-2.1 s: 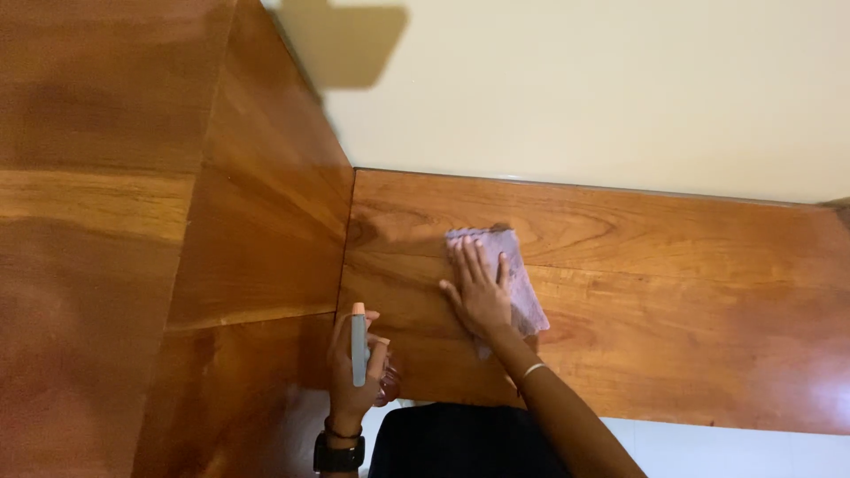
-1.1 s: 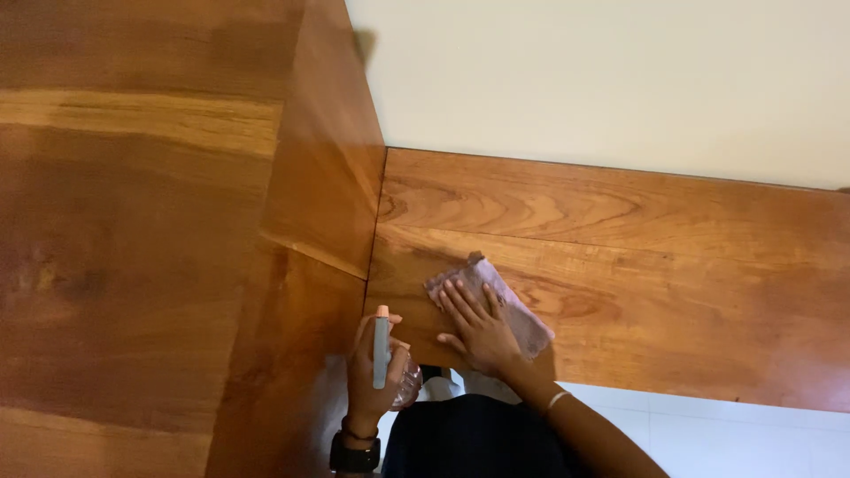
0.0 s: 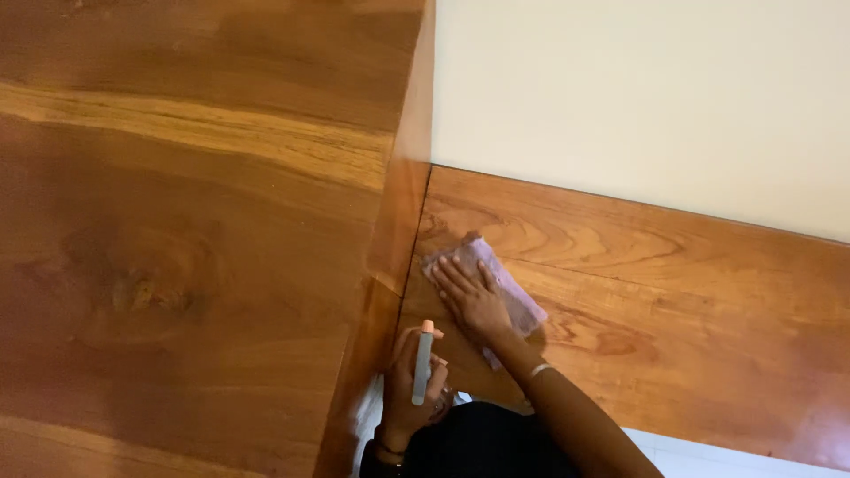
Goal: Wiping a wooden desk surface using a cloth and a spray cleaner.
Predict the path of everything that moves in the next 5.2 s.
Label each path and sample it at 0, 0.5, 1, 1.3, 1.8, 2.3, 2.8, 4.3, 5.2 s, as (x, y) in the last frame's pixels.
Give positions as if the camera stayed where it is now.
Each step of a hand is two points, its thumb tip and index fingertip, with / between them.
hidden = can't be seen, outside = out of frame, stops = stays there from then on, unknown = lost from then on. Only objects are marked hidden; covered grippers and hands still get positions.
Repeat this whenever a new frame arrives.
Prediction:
mauve cleaning cloth: (483, 296) (467, 283) (455, 292) (454, 328) (489, 343) (500, 388) (585, 408) (831, 452) (817, 372)
pink spray bottle with grey trigger head: (428, 380) (424, 378) (425, 376) (417, 387) (452, 441) (474, 464) (527, 453) (744, 445) (780, 403)
left hand: (439, 365)/(443, 336) (436, 367)/(439, 336) (435, 369)/(441, 342) (428, 371)/(428, 337) (459, 422)/(463, 395) (490, 443)/(486, 413) (539, 436)/(537, 403) (758, 435)/(764, 409) (782, 393)/(811, 377)
right hand: (442, 298)/(433, 269) (421, 288)/(418, 257) (403, 308)/(402, 267) (420, 355)/(402, 318) (439, 374)/(436, 327) (480, 415)/(457, 397) (558, 431)/(535, 411) (780, 457)/(765, 427) (764, 347)/(774, 316)

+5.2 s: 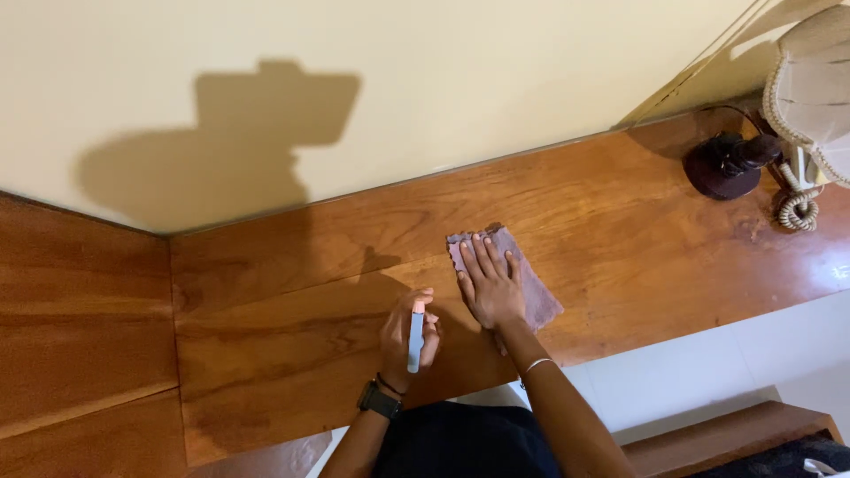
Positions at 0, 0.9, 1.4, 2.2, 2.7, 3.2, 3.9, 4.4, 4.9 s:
mauve cleaning cloth: (503, 281) (489, 289) (505, 293) (518, 273) (528, 293) (543, 247) (540, 259) (548, 276) (548, 244)
pink spray bottle with grey trigger head: (420, 337) (416, 306) (404, 305) (400, 312) (419, 309) (509, 299) (501, 294) (510, 301) (514, 295)
left hand: (427, 325)/(432, 305) (424, 295)/(417, 273) (411, 291)/(404, 269) (407, 300)/(401, 276) (430, 294)/(420, 273) (524, 292)/(507, 273) (520, 286)/(501, 266) (531, 295)/(514, 261) (539, 290)/(518, 264)
right hand: (461, 277)/(465, 246) (450, 290)/(447, 258) (467, 295)/(459, 265) (485, 266)/(483, 237) (495, 290)/(489, 257) (510, 250)/(511, 218) (508, 272)/(516, 224) (517, 283)/(516, 237) (512, 240)/(518, 208)

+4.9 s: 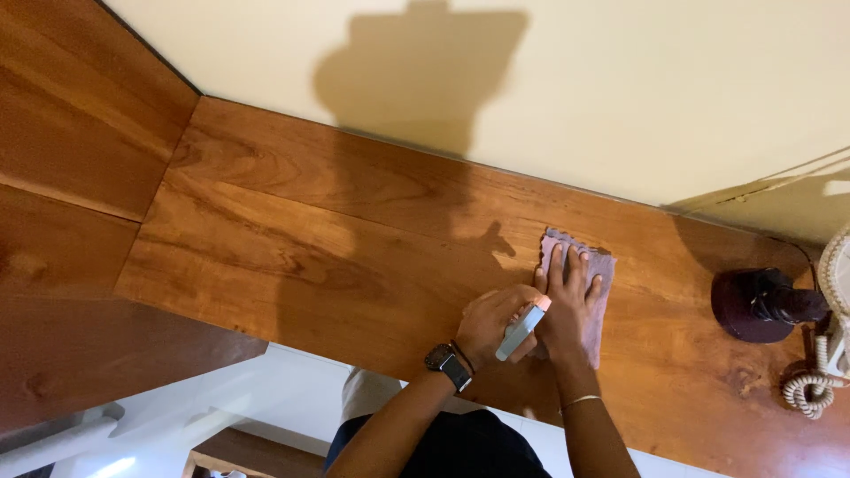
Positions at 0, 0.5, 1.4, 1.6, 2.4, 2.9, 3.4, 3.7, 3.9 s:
mauve cleaning cloth: (571, 295) (579, 292) (564, 252) (548, 255) (510, 225) (545, 221) (532, 205) (556, 209) (554, 209)
pink spray bottle with grey trigger head: (519, 332) (525, 331) (493, 328) (481, 318) (414, 285) (415, 280) (452, 253) (498, 247) (521, 249)
left hand: (548, 338)/(538, 302) (549, 331)/(546, 299) (509, 321)/(518, 296) (499, 313)/(503, 294) (428, 287)/(437, 256) (437, 264)/(443, 260) (469, 237)/(477, 224) (520, 237)/(527, 221) (542, 237)/(547, 217)
right hand: (536, 274)/(557, 246) (548, 267)/(565, 242) (536, 226)/(552, 203) (522, 232)/(534, 207) (484, 194)/(502, 177) (527, 186)/(537, 167) (509, 178)/(513, 156) (530, 182)/(542, 157) (526, 196)/(523, 170)

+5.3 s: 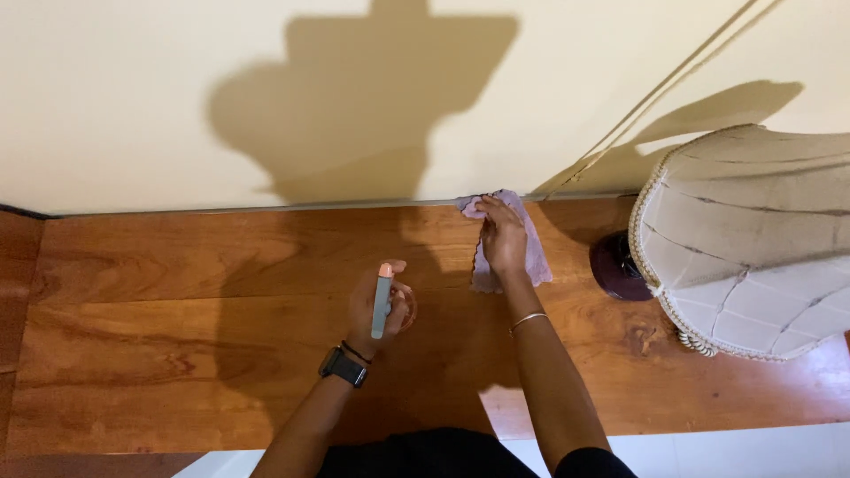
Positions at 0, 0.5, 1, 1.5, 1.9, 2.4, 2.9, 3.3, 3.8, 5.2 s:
mauve cleaning cloth: (506, 240) (511, 242) (523, 246) (528, 256) (532, 267) (517, 303) (521, 317) (516, 339) (539, 358) (536, 396)
pink spray bottle with grey trigger head: (389, 304) (389, 300) (392, 300) (393, 301) (399, 300) (404, 316) (419, 340) (424, 344) (443, 357) (330, 371)
left hand: (401, 292)/(401, 271) (401, 290)/(400, 267) (405, 290)/(404, 267) (406, 288)/(403, 267) (411, 288)/(408, 267) (423, 308)/(424, 289) (436, 326)/(434, 309) (440, 331)/(439, 311) (461, 357)/(459, 327) (345, 338)/(342, 340)
right hand: (488, 218)/(475, 207) (491, 224)/(484, 210) (502, 226)/(499, 213) (510, 233)/(506, 219) (516, 244)/(515, 229) (472, 285)/(492, 255) (476, 296)/(497, 267) (476, 320)/(488, 289) (510, 339)/(507, 319) (553, 385)/(549, 373)

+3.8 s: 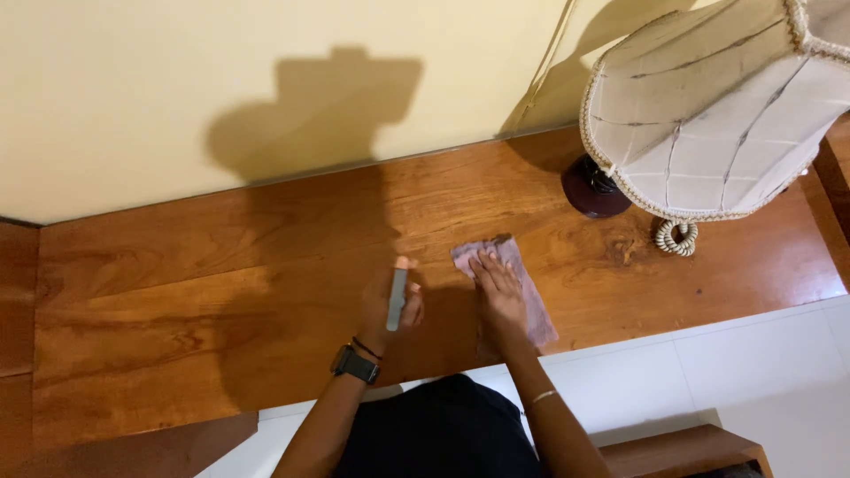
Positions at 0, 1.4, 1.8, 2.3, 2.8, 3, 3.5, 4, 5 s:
mauve cleaning cloth: (505, 293) (499, 327) (461, 346) (388, 358) (322, 353) (322, 351) (345, 338) (501, 342) (630, 374)
pink spray bottle with grey trigger head: (402, 299) (297, 327) (226, 311) (110, 330) (119, 337) (122, 340) (192, 336) (311, 327) (403, 355)
left hand: (419, 297)/(415, 269) (307, 293)/(307, 297) (232, 274)/(236, 283) (102, 295)/(111, 304) (123, 303)/(131, 302) (126, 304)/(143, 307) (211, 303)/(220, 306) (336, 296)/(335, 302) (415, 350)/(417, 315)
right hand: (475, 279)/(471, 260) (514, 314)/(510, 304) (471, 337)/(481, 316) (399, 349)/(409, 325) (335, 336)/(335, 328) (334, 334)/(338, 317) (369, 348)/(368, 334) (522, 360)/(525, 340) (677, 385)/(687, 382)

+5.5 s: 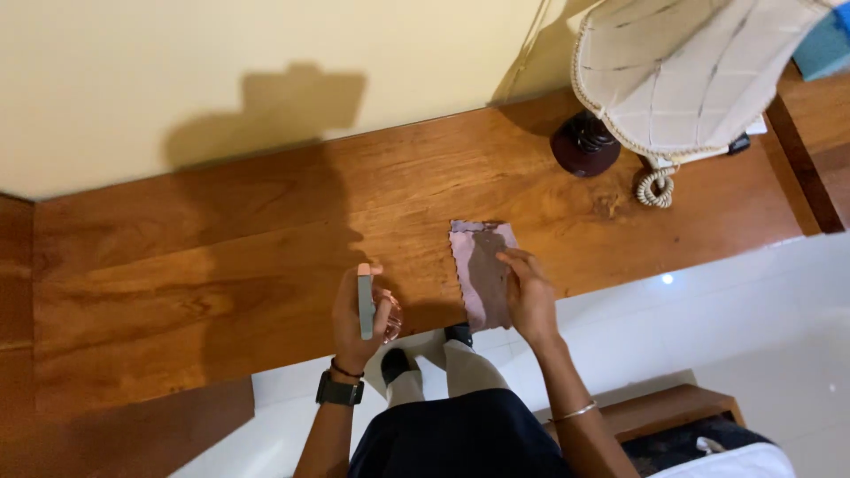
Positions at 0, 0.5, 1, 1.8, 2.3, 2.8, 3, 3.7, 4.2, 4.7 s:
mauve cleaning cloth: (486, 274) (471, 274) (456, 258) (451, 276) (459, 239) (455, 274) (452, 274) (454, 272) (450, 261) (441, 265)
pink spray bottle with grey trigger head: (375, 307) (343, 322) (279, 297) (289, 304) (292, 301) (293, 296) (295, 298) (296, 294) (298, 305) (288, 301)
left hand: (391, 298)/(385, 272) (355, 306)/(347, 282) (293, 283)/(285, 263) (298, 288)/(296, 271) (302, 284)/(299, 268) (303, 279)/(300, 262) (309, 285)/(306, 267) (309, 282)/(303, 262) (310, 292)/(299, 264) (299, 292)/(291, 264)
right hand: (506, 274)/(497, 256) (440, 259)/(448, 229) (426, 241)/(434, 217) (417, 260)/(428, 232) (421, 219)/(442, 195) (428, 265)/(423, 240) (425, 260)/(425, 234) (426, 261)/(427, 234) (418, 246)/(434, 216) (408, 254)/(413, 223)

